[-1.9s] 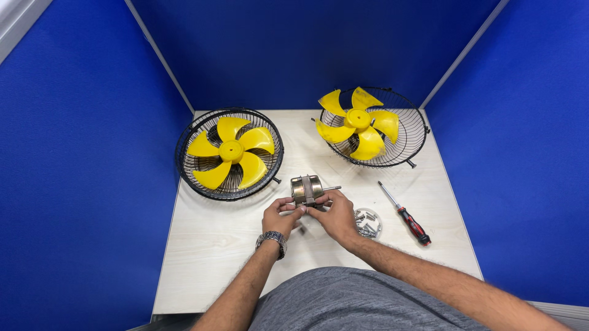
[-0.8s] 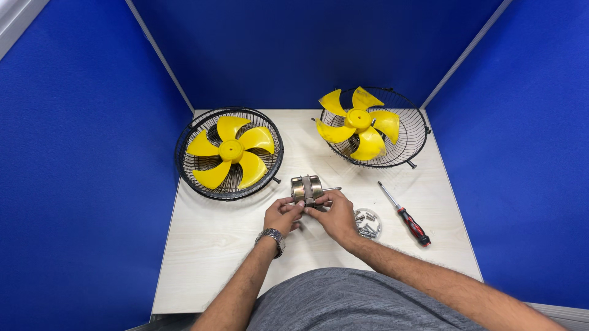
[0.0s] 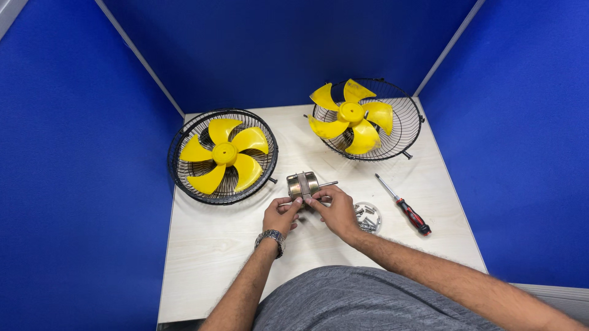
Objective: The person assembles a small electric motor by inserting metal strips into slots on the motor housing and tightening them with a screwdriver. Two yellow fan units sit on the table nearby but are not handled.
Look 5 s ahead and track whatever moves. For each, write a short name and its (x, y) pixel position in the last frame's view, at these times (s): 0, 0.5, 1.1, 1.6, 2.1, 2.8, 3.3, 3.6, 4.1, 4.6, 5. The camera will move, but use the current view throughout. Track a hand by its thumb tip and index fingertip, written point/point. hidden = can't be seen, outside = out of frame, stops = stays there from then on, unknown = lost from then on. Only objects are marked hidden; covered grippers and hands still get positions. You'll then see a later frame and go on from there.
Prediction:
left hand: (301, 202)/(291, 202) (302, 202)/(289, 203) (305, 216)/(291, 200) (303, 209)/(289, 204) (297, 203)/(289, 205) stops
right hand: (307, 203)/(315, 199) (308, 202)/(313, 202) (307, 201)/(313, 201) (307, 202)/(313, 202) (307, 203)/(312, 203) (307, 203)/(312, 202) (306, 201)/(311, 200) (307, 201)/(312, 200) (306, 201)/(311, 200) (314, 196)/(318, 199) (388, 203)/(392, 197)

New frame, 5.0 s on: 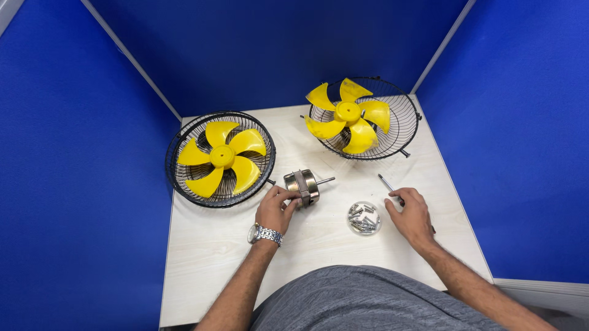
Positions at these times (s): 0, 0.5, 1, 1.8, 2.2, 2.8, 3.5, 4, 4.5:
small metal electric motor: (302, 188) (303, 191) (302, 194) stops
screwdriver with red and black handle: (404, 204) (406, 206) (371, 215) (356, 202) (356, 202) (356, 201) (350, 202) stops
left hand: (300, 202)/(298, 196) (299, 207)/(299, 199) (299, 207)/(298, 201) (298, 211)/(299, 203) (299, 211)/(298, 203) (298, 211)/(298, 203) (293, 213)/(294, 206) stops
right hand: (387, 202)/(391, 195) (404, 214)/(409, 207) (387, 228)/(381, 214) (376, 197)/(377, 195) (376, 197)/(376, 196) (376, 196)/(376, 196) (381, 191)/(375, 209) (380, 196)/(376, 206) (378, 201)/(377, 206)

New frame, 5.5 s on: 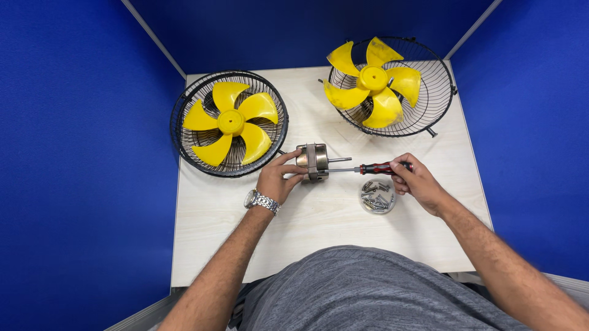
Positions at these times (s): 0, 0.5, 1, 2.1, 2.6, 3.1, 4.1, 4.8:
right hand: (393, 164)/(391, 169) (397, 159)/(395, 167) (392, 168)/(394, 167) (389, 164)/(393, 161) (389, 170)/(391, 161) (387, 177)/(387, 166) (384, 184)/(385, 182) (383, 189)/(385, 188)

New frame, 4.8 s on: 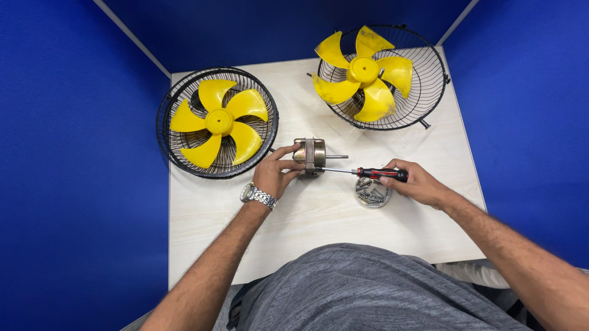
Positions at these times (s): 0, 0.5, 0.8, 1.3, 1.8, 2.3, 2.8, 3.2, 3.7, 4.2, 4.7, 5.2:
small metal electric motor: (309, 157) (309, 157) (311, 154) (310, 161) (310, 169) (312, 172) (312, 171) (313, 169) (312, 167) stops
screwdriver with red and black handle: (364, 172) (365, 171) (362, 172) (365, 174) (364, 173) (366, 166) (365, 166) (366, 164) (367, 160) (367, 159) (369, 163) (369, 157)
left hand: (300, 174)/(301, 168) (301, 171)/(302, 166) (319, 176)/(314, 128) (318, 184)/(314, 142) (319, 169)/(312, 147) (328, 169)/(306, 152) (318, 156)/(307, 152) (319, 156)/(311, 151) (320, 152)/(310, 148) stops
right hand: (380, 182)/(382, 180) (384, 179)/(383, 171) (377, 185)/(377, 175) (382, 183)/(378, 180) (384, 180)/(379, 187) (381, 180)/(383, 167) (381, 179)/(382, 168) (380, 175)/(381, 163) (379, 167)/(377, 164) (378, 166)/(378, 161) (381, 170)/(379, 164) (379, 169)/(382, 159)

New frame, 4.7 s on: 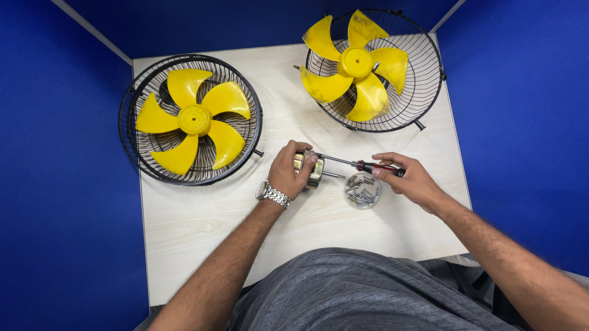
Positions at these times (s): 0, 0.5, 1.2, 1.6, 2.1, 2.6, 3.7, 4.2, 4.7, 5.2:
screwdriver with red and black handle: (364, 165) (364, 160) (363, 162) (362, 162) (362, 160) (363, 157) (399, 177) (391, 179) (396, 180) (396, 180)
left hand: (314, 157)/(304, 152) (315, 154)/(304, 148) (317, 152)/(306, 147) (316, 152)/(306, 148) (316, 151)/(306, 148) (316, 151)/(306, 146) (302, 193)/(285, 176) (295, 193)/(287, 183) (294, 202)/(288, 194) (296, 207)/(290, 200)
right hand: (376, 174)/(374, 166) (375, 174)/(378, 161) (372, 176)/(376, 162) (370, 175)/(375, 164) (370, 172)/(375, 166) (372, 168)/(377, 161) (400, 193)/(411, 181) (388, 188)/(388, 181) (364, 197)/(367, 185) (364, 195)/(366, 183)

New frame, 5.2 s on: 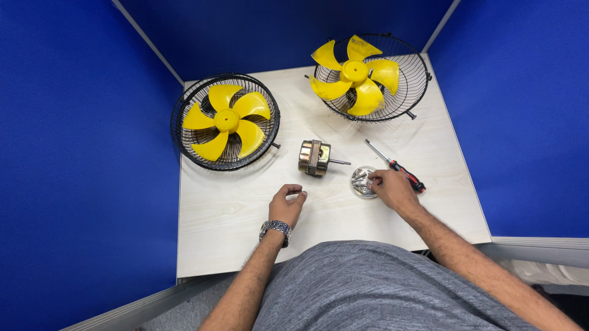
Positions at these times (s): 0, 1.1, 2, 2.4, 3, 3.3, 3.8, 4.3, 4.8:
left hand: (305, 193)/(300, 189) (314, 203)/(311, 199) (307, 214)/(304, 211) (307, 217)/(304, 213) (311, 218)/(308, 214) (316, 219)/(312, 215) (310, 217)/(307, 213) (305, 206)/(301, 203) (305, 202)/(301, 199)
right hand: (370, 187)/(371, 177) (385, 184)/(377, 187) (366, 186)/(369, 182) (363, 188)/(363, 184) (366, 188)/(367, 181) (363, 190)/(366, 182) (365, 184)/(369, 181) (369, 183)/(368, 177) (364, 193)/(362, 187)

